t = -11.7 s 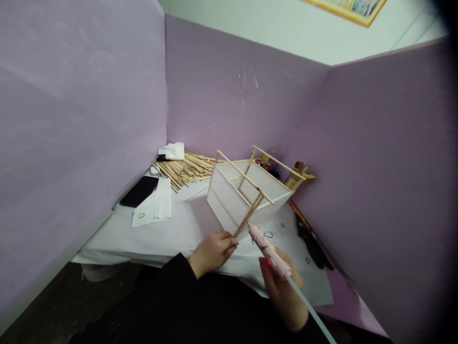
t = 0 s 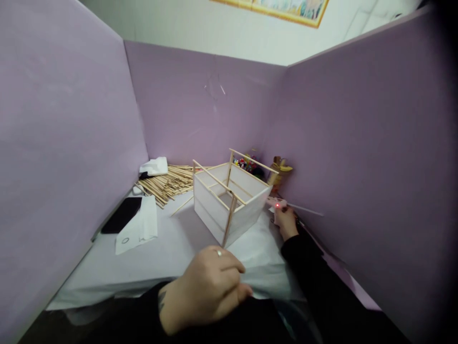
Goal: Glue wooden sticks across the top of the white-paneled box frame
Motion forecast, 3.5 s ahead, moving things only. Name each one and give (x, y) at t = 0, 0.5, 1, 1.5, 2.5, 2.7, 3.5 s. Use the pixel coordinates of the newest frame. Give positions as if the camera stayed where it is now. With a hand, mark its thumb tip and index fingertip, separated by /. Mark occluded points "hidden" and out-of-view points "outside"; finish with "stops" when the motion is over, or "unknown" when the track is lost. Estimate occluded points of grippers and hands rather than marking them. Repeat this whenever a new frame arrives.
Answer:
white-paneled wooden box frame: (230, 201) (230, 201) (230, 201) (220, 198) (219, 221) (215, 221) (219, 221)
left hand: (251, 288)/(239, 293) (244, 206)/(251, 200) (193, 197)/(201, 192) (214, 209)/(220, 206) (180, 208)/(182, 212) (172, 210)/(176, 205) (164, 212)/(168, 210)

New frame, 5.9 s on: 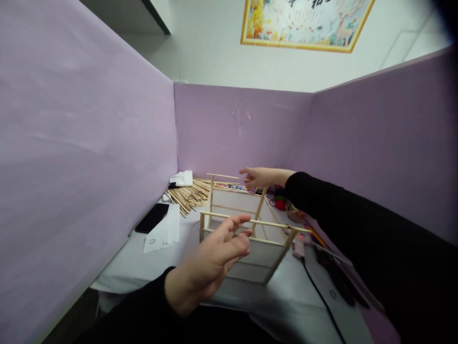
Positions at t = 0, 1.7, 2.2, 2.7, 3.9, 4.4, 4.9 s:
white-paneled wooden box frame: (242, 237) (245, 227) (245, 210) (253, 244) (248, 217) (246, 221) (244, 212)
left hand: (249, 240)/(250, 221) (217, 188)/(216, 183) (214, 177)/(210, 176) (209, 171)/(208, 175) (210, 165)/(210, 168) (210, 167)/(211, 168) (215, 176)/(210, 171)
right hand: (247, 187)/(239, 176) (276, 192)/(274, 191) unknown

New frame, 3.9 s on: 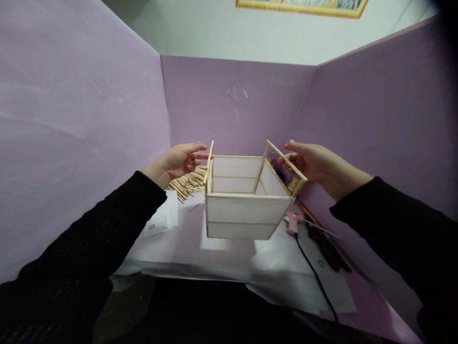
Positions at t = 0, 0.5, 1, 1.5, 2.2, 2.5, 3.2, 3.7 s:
white-paneled wooden box frame: (245, 198) (243, 202) (240, 193) (246, 143) (244, 150) (247, 129) stops
left hand: (205, 146)/(204, 150) (205, 148)/(205, 150) (210, 158)/(205, 153) (209, 152)/(197, 146) (207, 157)/(197, 151) (202, 150)/(193, 149) (202, 149)/(191, 152) (201, 150)/(191, 154)
right hand: (284, 148)/(281, 155) (281, 153)/(282, 149) (277, 161)/(281, 147) (287, 148)/(301, 121) (285, 156)/(301, 125) (290, 148)/(318, 109) (287, 152)/(301, 119) (286, 154)/(299, 120)

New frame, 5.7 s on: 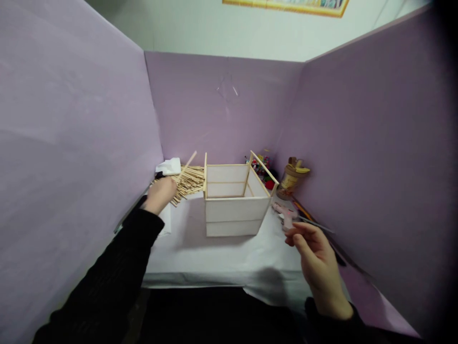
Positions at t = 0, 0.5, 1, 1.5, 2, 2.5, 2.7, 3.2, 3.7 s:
thin wooden stick: (184, 169) (250, 228) (240, 180) stops
left hand: (177, 183)/(174, 187) (217, 221)/(216, 227) (196, 183)/(201, 179) (201, 181)/(204, 182) (200, 181)/(202, 182) (193, 181)/(194, 182) (190, 181)/(191, 183) (195, 179)/(195, 177) (201, 180)/(203, 181)
right hand: (294, 232)/(292, 226) (293, 236)/(285, 229) (286, 178)/(280, 181) (274, 178)/(271, 181) (286, 178)/(279, 176) (278, 180)/(273, 178) (277, 182)/(273, 179) (277, 180)/(273, 179) (281, 180)/(276, 179)

